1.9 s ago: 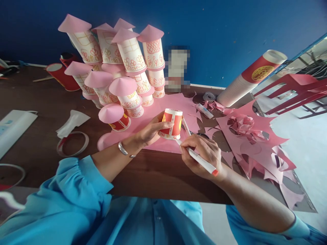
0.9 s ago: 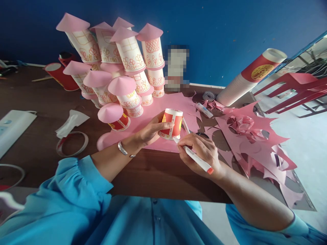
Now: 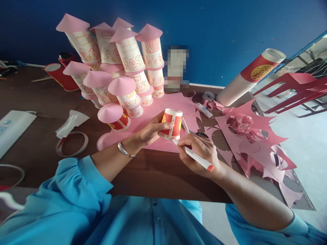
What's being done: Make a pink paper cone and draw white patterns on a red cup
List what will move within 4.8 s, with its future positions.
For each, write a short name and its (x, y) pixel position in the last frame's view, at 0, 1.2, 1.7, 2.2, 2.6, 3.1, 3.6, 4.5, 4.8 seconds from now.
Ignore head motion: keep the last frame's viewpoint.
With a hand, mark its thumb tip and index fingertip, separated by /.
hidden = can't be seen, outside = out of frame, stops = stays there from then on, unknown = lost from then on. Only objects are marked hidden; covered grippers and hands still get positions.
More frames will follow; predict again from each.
left hand: (175, 125)/(178, 120) (168, 116)/(176, 109) (173, 120)/(177, 117) (173, 123)/(178, 118) (173, 123)/(178, 120) stops

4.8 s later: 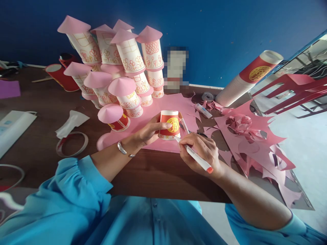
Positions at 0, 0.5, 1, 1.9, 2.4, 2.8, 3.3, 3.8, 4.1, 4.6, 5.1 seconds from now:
white marker with red end: (194, 155) (194, 156) (195, 156) (196, 154) (198, 156) (195, 156) (193, 156) (194, 156) (194, 153) (205, 154) (196, 152)
left hand: (173, 125)/(179, 121) (172, 125)/(179, 121) (173, 125)/(179, 120) (174, 126)/(178, 121) (175, 127)/(178, 121) (176, 126)/(179, 121) (176, 127)/(179, 123) (175, 126)/(179, 121) (177, 129)/(180, 122) (173, 124)/(176, 119) (170, 120)/(176, 106)

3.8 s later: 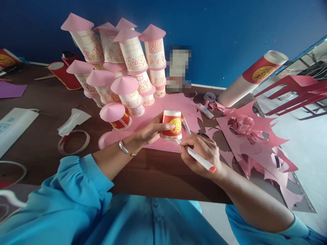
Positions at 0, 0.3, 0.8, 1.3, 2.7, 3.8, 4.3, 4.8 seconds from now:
white marker with red end: (196, 156) (196, 154) (207, 154) (198, 152) (193, 165) (190, 164) (190, 159) (189, 159)
left hand: (177, 126)/(181, 120) (179, 128)/(182, 122) (174, 124)/(177, 119) (172, 119)/(178, 105) (176, 122)/(180, 117) (179, 124)/(182, 119) stops
right hand: (183, 143)/(182, 150) (184, 143)/(183, 149) (189, 142)/(189, 147) (183, 142)/(183, 143) (178, 152)/(177, 155) (179, 149)/(178, 156) (179, 146)/(179, 153) (179, 146)/(178, 153)

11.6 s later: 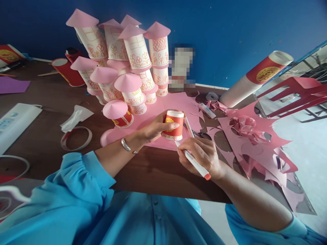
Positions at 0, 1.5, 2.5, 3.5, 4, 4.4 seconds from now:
white marker with red end: (193, 160) (196, 161) (194, 160) (199, 147) (201, 145) (202, 146)
left hand: (180, 126)/(184, 117) (172, 114)/(181, 112) (172, 114)/(181, 112) (180, 122)/(184, 114) (180, 124)/(185, 115) (182, 128)/(185, 116)
right hand: (182, 146)/(181, 154) (183, 147)/(181, 151) (182, 147)/(181, 152) (185, 143)/(186, 132) (191, 136)/(191, 135) (192, 136)/(189, 136)

